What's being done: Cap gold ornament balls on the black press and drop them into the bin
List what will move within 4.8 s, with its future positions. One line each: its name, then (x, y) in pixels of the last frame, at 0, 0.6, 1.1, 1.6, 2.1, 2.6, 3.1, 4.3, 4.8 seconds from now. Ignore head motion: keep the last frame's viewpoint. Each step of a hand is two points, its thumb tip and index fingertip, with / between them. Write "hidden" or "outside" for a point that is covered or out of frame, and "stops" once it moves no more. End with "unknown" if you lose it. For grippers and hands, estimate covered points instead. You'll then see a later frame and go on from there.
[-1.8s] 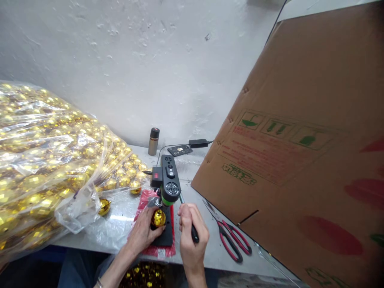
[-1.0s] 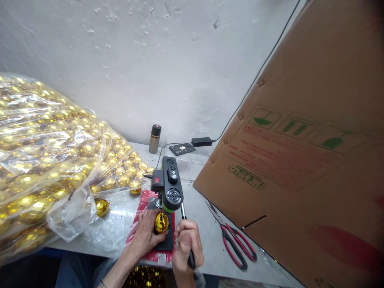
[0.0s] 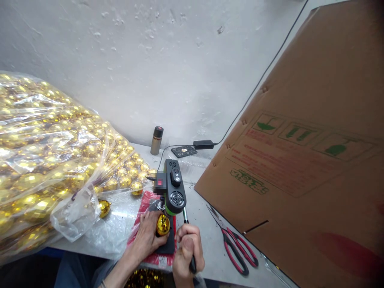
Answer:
gold faceted ornament ball: (163, 225) (163, 225) (160, 241) (143, 257) hidden hidden hidden hidden hidden
gold faceted ornament ball: (104, 209) (104, 209) (104, 209) (111, 211) (146, 220) (160, 224) (163, 225) stops
black press lever: (191, 254) (185, 253) (197, 245) (193, 247) (193, 249) (194, 250) (195, 251) (191, 255) (196, 253)
left hand: (163, 233)/(164, 216) (164, 232)/(164, 217) (157, 248)/(153, 221) (120, 210)/(117, 200) (149, 220)/(146, 206) (161, 228)/(160, 213) (164, 229)/(163, 214) (166, 232)/(163, 220) (165, 231)/(163, 218)
right hand: (188, 237)/(178, 248) (184, 242)/(173, 249) (191, 226)/(181, 236) (188, 229)/(179, 244) (189, 230)/(179, 240) (190, 230)/(180, 240) (190, 232)/(181, 242) (188, 240)/(178, 252) (191, 230)/(181, 244)

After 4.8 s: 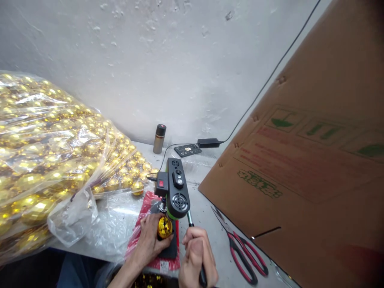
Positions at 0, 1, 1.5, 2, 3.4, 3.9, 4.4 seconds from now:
gold faceted ornament ball: (165, 228) outside outside outside hidden hidden hidden
gold faceted ornament ball: (137, 189) (137, 189) (137, 189) (137, 189) (137, 189) (140, 187) (146, 252)
black press lever: (199, 264) (200, 253) (201, 246) stops
left hand: (167, 233)/(165, 220) (153, 279)/(149, 254) (151, 287)/(151, 259) outside/(152, 279) (132, 200)/(132, 192) (144, 188)/(138, 180) (136, 233)/(152, 243)
right hand: (195, 238)/(184, 253) (195, 232)/(183, 245) (189, 234)/(194, 227) outside/(165, 270) unknown

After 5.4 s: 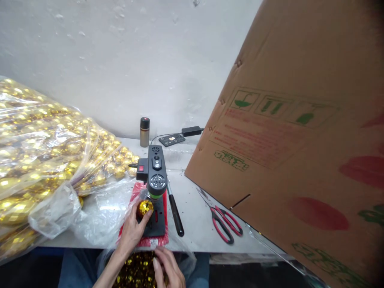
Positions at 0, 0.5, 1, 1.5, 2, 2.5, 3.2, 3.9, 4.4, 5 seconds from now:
gold faceted ornament ball: (146, 210) (151, 211) (154, 212) (154, 212) (155, 212) (154, 212) (154, 213) (151, 241) hidden hidden
black press lever: (176, 215) (176, 215) (174, 228) (173, 232) (174, 233) (175, 233) (169, 234) (177, 223) (176, 226) (174, 230)
left hand: (148, 209)/(143, 199) (154, 216)/(151, 201) (156, 219)/(153, 203) (156, 219)/(154, 204) (156, 219)/(154, 203) (156, 219)/(155, 204) (157, 218)/(155, 205) (150, 249)/(151, 225) (112, 183)/(118, 173) (130, 187)/(130, 183)
right hand: (156, 260)/(152, 252) (177, 242)/(187, 223) (169, 215)/(159, 222) (170, 220)/(162, 230) (170, 222)/(162, 229) (171, 222)/(163, 231) (167, 225)/(159, 231) (172, 207)/(164, 222) unknown

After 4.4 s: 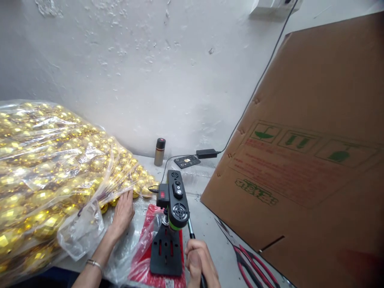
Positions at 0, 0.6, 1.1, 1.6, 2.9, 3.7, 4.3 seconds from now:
gold faceted ornament ball: hidden (140, 211) (159, 235) (164, 239) (160, 236) (167, 241) (168, 243)
black press lever: (202, 269) (199, 273) (207, 258) (206, 263) (205, 263) (201, 273) (198, 277)
left hand: (126, 202)/(133, 191) (144, 209)/(143, 204) (161, 234)/(157, 225) (167, 247)/(163, 229) (160, 236)/(156, 226) (169, 249)/(166, 232) (168, 250)/(167, 232)

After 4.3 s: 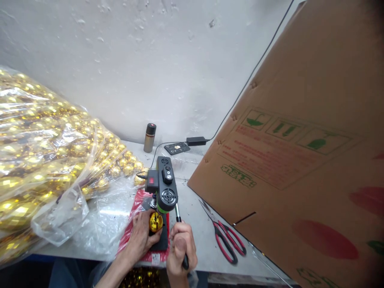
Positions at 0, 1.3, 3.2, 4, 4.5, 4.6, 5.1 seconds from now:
black press lever: (183, 250) (180, 249) (189, 231) stops
large clear bag of gold balls: (52, 160) (52, 160) outside outside (15, 173) (26, 171) (50, 171)
right hand: (179, 237)/(169, 245) (178, 239)/(167, 246) (60, 197)/(54, 186) (50, 196)/(56, 183) (48, 238)/(67, 201) (73, 265)/(73, 241) (196, 203)/(200, 193)

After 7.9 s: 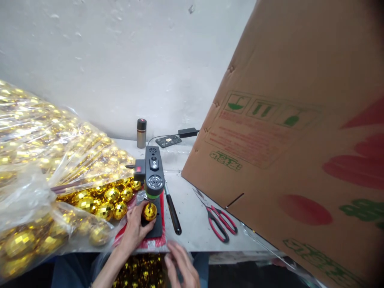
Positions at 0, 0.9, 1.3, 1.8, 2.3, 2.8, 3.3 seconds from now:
gold faceted ornament ball: (150, 211) (151, 213) (151, 213) (151, 213) (151, 212) (150, 212) (145, 250)
black press lever: (173, 214) (172, 231) (173, 232) (172, 232) (171, 230) (162, 231) (172, 225)
left hand: (151, 218)/(148, 203) (153, 221)/(150, 204) (152, 221)/(150, 204) (152, 221)/(151, 204) (153, 220)/(150, 203) (153, 218)/(150, 202) (141, 242)/(139, 221)

